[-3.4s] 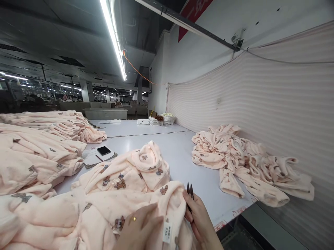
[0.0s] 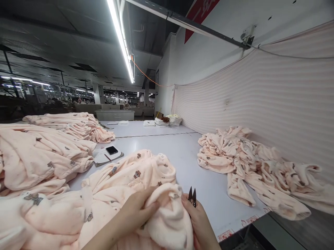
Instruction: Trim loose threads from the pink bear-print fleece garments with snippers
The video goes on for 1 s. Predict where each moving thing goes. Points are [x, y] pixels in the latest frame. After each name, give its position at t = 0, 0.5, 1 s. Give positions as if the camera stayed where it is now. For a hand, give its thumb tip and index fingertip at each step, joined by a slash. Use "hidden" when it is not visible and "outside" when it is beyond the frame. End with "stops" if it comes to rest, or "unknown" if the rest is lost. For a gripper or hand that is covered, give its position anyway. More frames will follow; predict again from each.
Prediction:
black thread snippers: [193, 198] [172, 182] [182, 209]
pink bear-print fleece garment: [154, 208] [137, 208] [142, 202]
right hand: [182, 194]/[176, 197] [166, 178]/[165, 172] [174, 204]/[172, 203]

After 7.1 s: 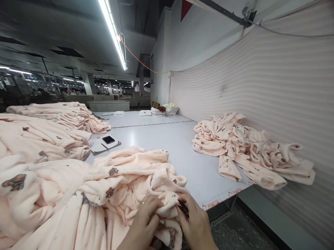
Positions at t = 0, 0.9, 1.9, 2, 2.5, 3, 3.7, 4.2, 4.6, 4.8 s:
black thread snippers: [183, 208] [178, 215] [168, 231] [163, 233] [169, 228] [168, 235] [187, 215] [178, 207] [172, 206] [168, 204]
pink bear-print fleece garment: [144, 201] [144, 206] [140, 213] [137, 214] [142, 212] [143, 213] [147, 209] [150, 199] stops
left hand: [158, 217]/[166, 215] [153, 233]/[166, 219] [149, 224]/[150, 223] [150, 225]/[150, 222] [142, 221]/[147, 210] [146, 208]/[152, 206] [143, 222]/[136, 207] [169, 200]/[171, 195] [161, 195]/[164, 189] [160, 194]/[162, 190]
right hand: [178, 206]/[175, 202] [174, 217]/[168, 218] [163, 237]/[159, 224] [163, 234]/[158, 222] [166, 227]/[161, 220] [161, 233]/[161, 233] [174, 215]/[176, 203] [173, 205]/[172, 193] [172, 211]/[169, 196] [170, 208]/[167, 194]

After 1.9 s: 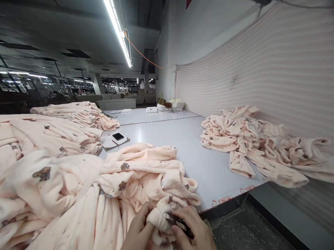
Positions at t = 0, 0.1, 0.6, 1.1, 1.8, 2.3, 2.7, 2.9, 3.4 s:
black thread snippers: [179, 224] [174, 225] [180, 221] [179, 227] [198, 209] [188, 201] [183, 200] [178, 198] [180, 194]
pink bear-print fleece garment: [151, 205] [149, 206] [153, 204] [155, 206] [158, 202] [161, 192] stops
left hand: [160, 216]/[162, 214] [161, 217]/[161, 214] [154, 212]/[158, 203] [157, 201]/[163, 199] [155, 213]/[147, 199] [179, 194]/[181, 189] [171, 190]/[174, 184] [170, 188]/[172, 184] [169, 187]/[170, 186]
right hand: [174, 229]/[170, 216] [174, 226]/[169, 215] [177, 219]/[172, 213] [173, 225]/[172, 225] [184, 208]/[187, 198] [183, 199]/[182, 188] [183, 204]/[179, 191] [181, 202]/[177, 189] [182, 199]/[177, 188]

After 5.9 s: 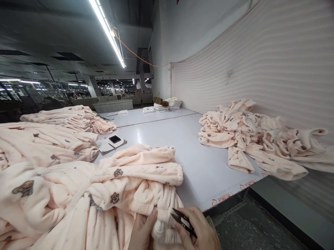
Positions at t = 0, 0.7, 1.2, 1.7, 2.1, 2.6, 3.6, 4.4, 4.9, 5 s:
black thread snippers: hidden [184, 208] [185, 163] [177, 169] [187, 174] [189, 184] [176, 189] [176, 194] [167, 191] [167, 189]
pink bear-print fleece garment: [149, 205] [149, 205] [144, 185] [145, 185] [152, 185] [146, 188] [142, 188] [143, 186] [141, 185] [140, 185]
left hand: [157, 206]/[153, 193] [159, 210]/[158, 206] [170, 216]/[170, 215] unknown

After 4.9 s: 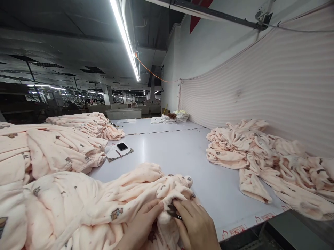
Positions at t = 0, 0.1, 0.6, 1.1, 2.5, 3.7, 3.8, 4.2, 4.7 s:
black thread snippers: [174, 212] [175, 210] [182, 224] [188, 216] [198, 194] [192, 209] [194, 208] [187, 205] [190, 197]
left hand: [165, 201]/[168, 208] [166, 201]/[168, 210] [155, 223]/[157, 212] [144, 214]/[157, 206] [186, 227]/[183, 214] [180, 209]/[182, 200] [179, 211]/[182, 201] [180, 214]/[184, 204] [176, 206]/[176, 216]
right hand: [179, 216]/[172, 203] [179, 214]/[172, 204] [178, 228]/[173, 215] [181, 216]/[179, 209] [190, 189]/[186, 189] [191, 210]/[185, 202] [191, 207]/[185, 203] [190, 208]/[185, 203] [188, 197]/[188, 197]

